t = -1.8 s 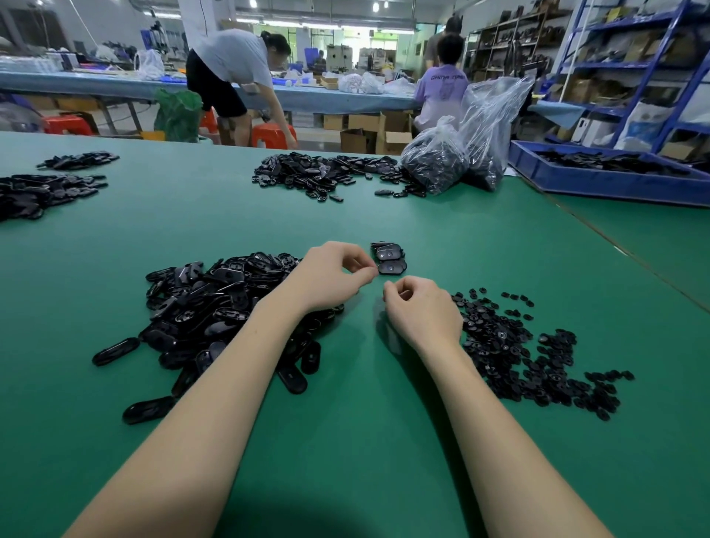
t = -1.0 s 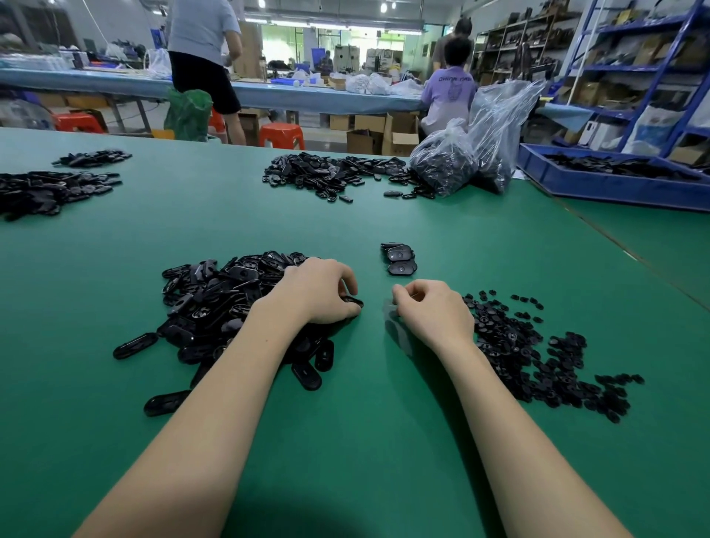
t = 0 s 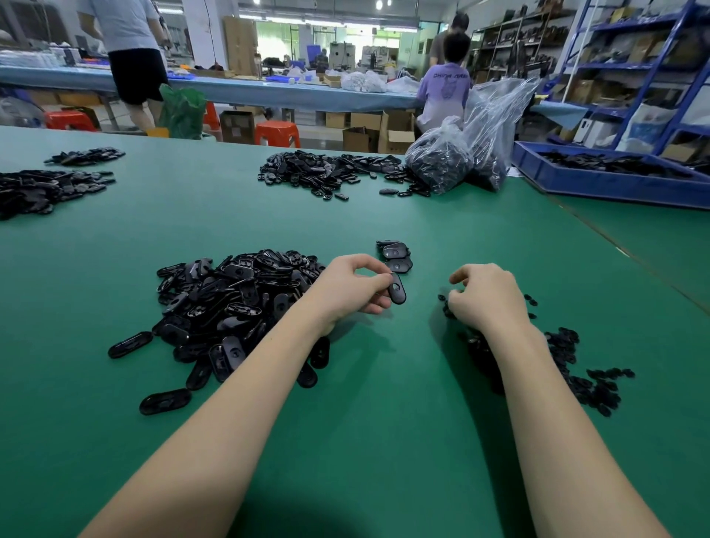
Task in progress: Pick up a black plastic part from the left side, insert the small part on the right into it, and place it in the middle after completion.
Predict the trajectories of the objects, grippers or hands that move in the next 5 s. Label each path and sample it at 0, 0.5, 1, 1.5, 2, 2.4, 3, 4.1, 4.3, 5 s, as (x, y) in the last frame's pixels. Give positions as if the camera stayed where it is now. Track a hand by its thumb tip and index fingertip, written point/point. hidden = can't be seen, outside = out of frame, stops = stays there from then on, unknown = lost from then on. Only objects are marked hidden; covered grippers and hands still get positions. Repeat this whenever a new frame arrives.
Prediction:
left hand: (388, 279)/(389, 279) (389, 279)/(384, 278) (387, 279)/(383, 278) (386, 277)/(382, 277) (382, 277)/(379, 274) (378, 279)/(390, 267) (385, 294)/(383, 276) (398, 281)/(404, 258) (397, 284)/(405, 261) (392, 288)/(399, 268)
right hand: (458, 290)/(452, 277) (459, 296)/(449, 295) (449, 298)/(445, 296) (454, 284)/(450, 282) (415, 288)/(420, 269) (410, 290)/(411, 278) (407, 284)/(406, 277) (402, 286)/(409, 281) (402, 283)/(409, 281) (398, 280)/(409, 281)

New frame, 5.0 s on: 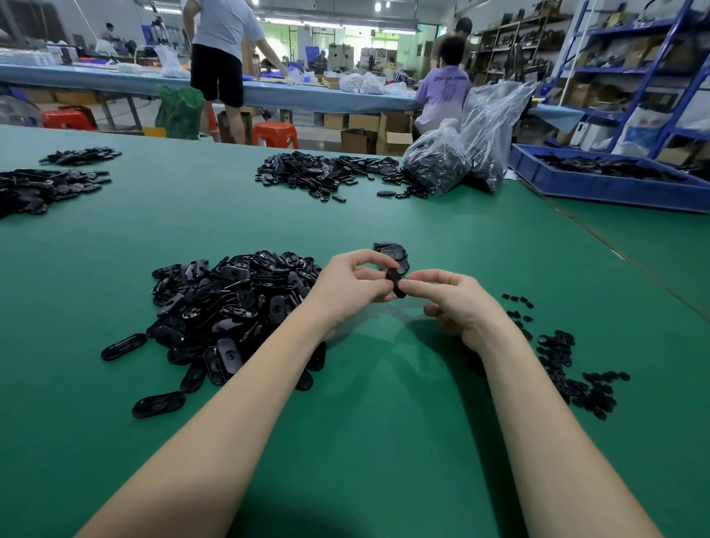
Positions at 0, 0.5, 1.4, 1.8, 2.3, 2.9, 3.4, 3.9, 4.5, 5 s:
black oval plastic shell: (396, 282) (390, 284) (388, 283) (389, 281) (388, 286) (386, 280) (395, 255) (393, 254) hidden hidden
left hand: (389, 291)/(396, 271) (387, 293)/(382, 279) (386, 295)/(390, 282) (390, 289)/(394, 280) (386, 292)/(391, 282) (382, 288)/(378, 277) (386, 262)/(390, 254) (389, 259)/(387, 251) (346, 265)/(363, 274) (329, 301)/(334, 303)
right hand: (395, 283)/(405, 283) (391, 285)/(398, 283) (393, 291)/(403, 292) (395, 289)/(405, 289) (398, 281)/(400, 279) (420, 266)/(413, 273) (418, 270)/(413, 277) (413, 272)/(409, 280) (407, 274)/(404, 284) (373, 289)/(375, 293)

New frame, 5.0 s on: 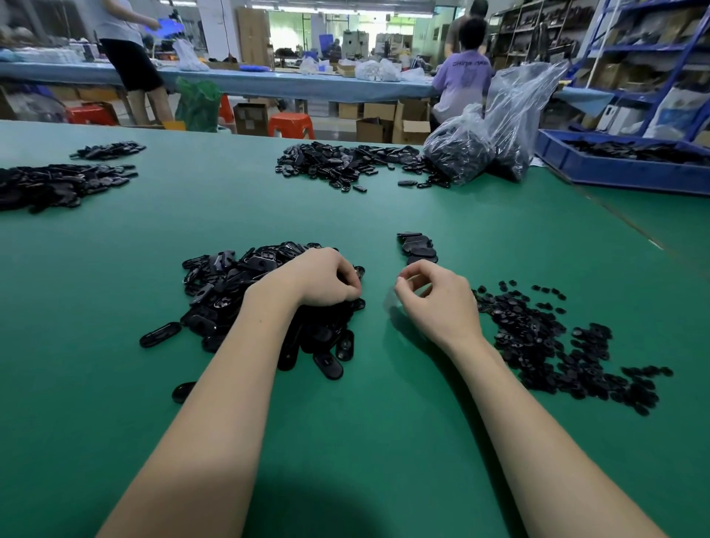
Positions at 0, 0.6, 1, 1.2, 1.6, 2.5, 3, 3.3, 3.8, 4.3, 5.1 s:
black oval plastic shell: hidden (363, 286) (376, 272) (391, 272) (428, 268) (416, 268) (417, 267) (414, 268) (414, 268) (416, 267) (426, 260)
small black round insert: hidden hidden hidden hidden hidden (464, 290) (457, 278) (429, 260) (425, 264) (428, 264) hidden
left hand: (355, 292)/(360, 294) (365, 273)/(368, 272) (370, 267)/(380, 261) (382, 269)/(392, 261) (419, 272)/(418, 267) (411, 281)/(414, 269) (414, 280)/(414, 268) (412, 281)/(416, 265) (417, 279)/(417, 258) (410, 265)/(404, 257) (421, 262)/(419, 255)
right hand: (399, 279)/(402, 283) (404, 278)/(403, 283) (400, 274)/(399, 270) (401, 260)/(397, 256) (440, 266)/(432, 259) (476, 297)/(465, 298) (459, 277)/(458, 280) (430, 261)/(434, 261) (426, 270)/(427, 266) (428, 264)/(433, 262) (432, 260)/(436, 260)

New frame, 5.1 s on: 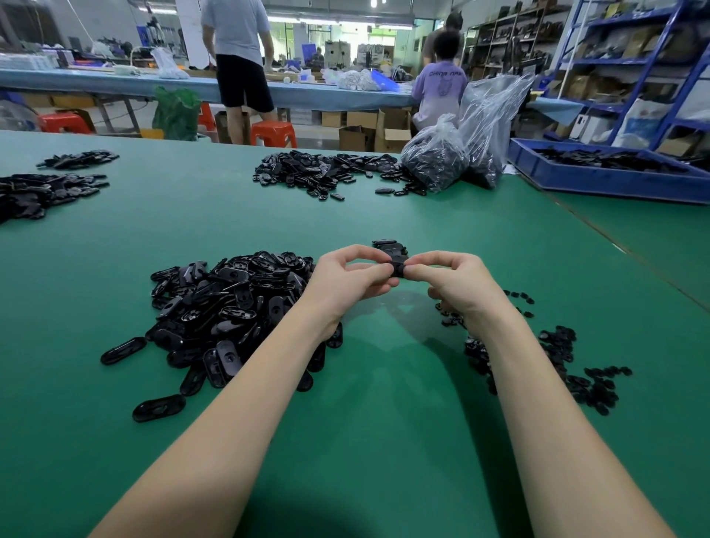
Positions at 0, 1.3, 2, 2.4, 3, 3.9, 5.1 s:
black oval plastic shell: (396, 268) (386, 281) (386, 280) (384, 279) (383, 274) (385, 244) hidden
left hand: (391, 270)/(389, 263) (382, 295)/(386, 280) (385, 291)/(386, 281) (384, 290)/(386, 280) (380, 283)/(379, 270) (389, 240)/(389, 238) (337, 308)/(350, 298)
right hand: (402, 268)/(406, 268) (392, 284)/(400, 286) (394, 286)/(402, 287) (392, 284)/(402, 284) (398, 257)/(393, 281) (417, 255)/(397, 281) (398, 267)/(388, 287)

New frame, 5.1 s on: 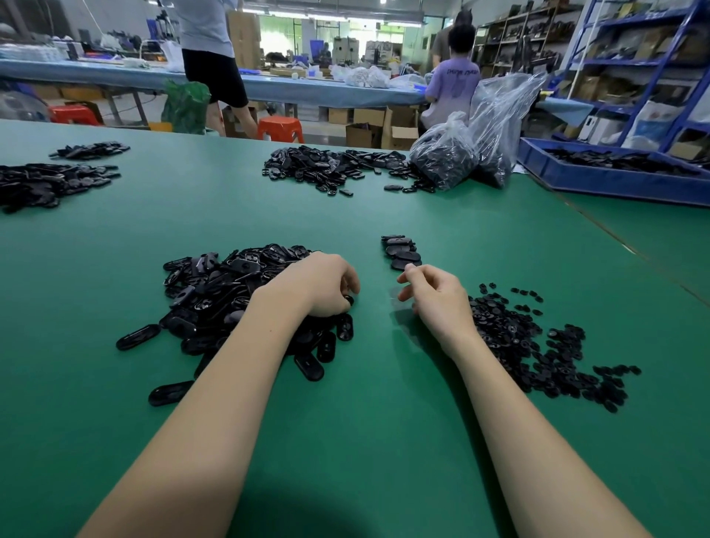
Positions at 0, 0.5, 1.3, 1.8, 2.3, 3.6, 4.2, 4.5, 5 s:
black oval plastic shell: (348, 298) (369, 292) (393, 283) (389, 272) (391, 274) (396, 269) (401, 267) (405, 267) (409, 266)
small black round insert: hidden hidden hidden hidden (450, 296) (404, 261) (408, 266) (410, 268) hidden
left hand: (347, 301)/(360, 292) (363, 289)/(378, 292) (388, 282)/(388, 270) (382, 279)/(387, 263) (384, 281)/(390, 265) (396, 277)/(394, 259) (393, 275)/(395, 257) (397, 276)/(400, 258) (403, 276)/(406, 257)
right hand: (409, 262)/(398, 282) (405, 267)/(397, 285) (403, 266)/(404, 273) (466, 302)/(452, 296) (465, 302)/(452, 297) (408, 259)/(407, 260) (409, 272)/(410, 267) (410, 274)/(414, 272) (413, 275)/(414, 273)

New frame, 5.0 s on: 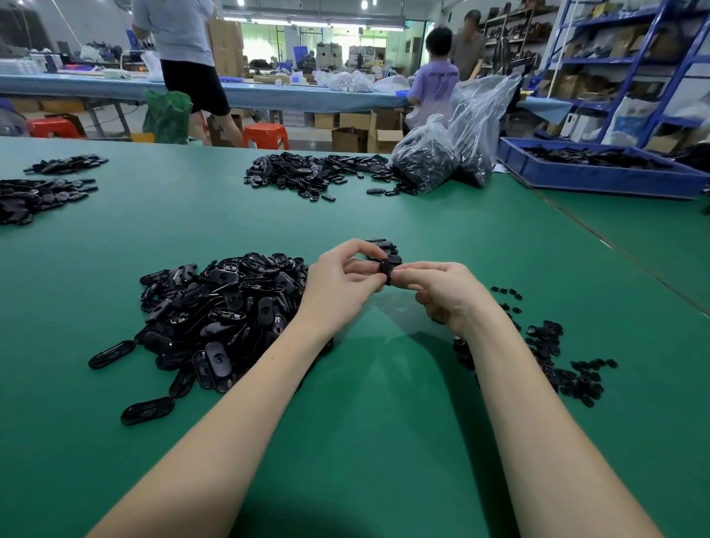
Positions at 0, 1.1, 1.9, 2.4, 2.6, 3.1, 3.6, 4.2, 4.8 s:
black oval plastic shell: (387, 270) (388, 276) (377, 278) (367, 273) (366, 273) (381, 266) (381, 244) hidden hidden
left hand: (381, 280)/(383, 261) (383, 279)/(381, 265) (378, 288)/(378, 279) (364, 285)/(368, 274) (363, 284)/(367, 270) (379, 273)/(378, 261) (380, 248)/(379, 242) (361, 283)/(356, 286) (322, 323)/(317, 307)
right hand: (392, 278)/(393, 277) (390, 275)/(392, 281) (385, 283)/(392, 285) (370, 281)/(382, 284) (374, 271)/(378, 272) (425, 254)/(400, 271) (420, 257)/(396, 273) (408, 260)/(390, 275) (398, 262)/(381, 278)

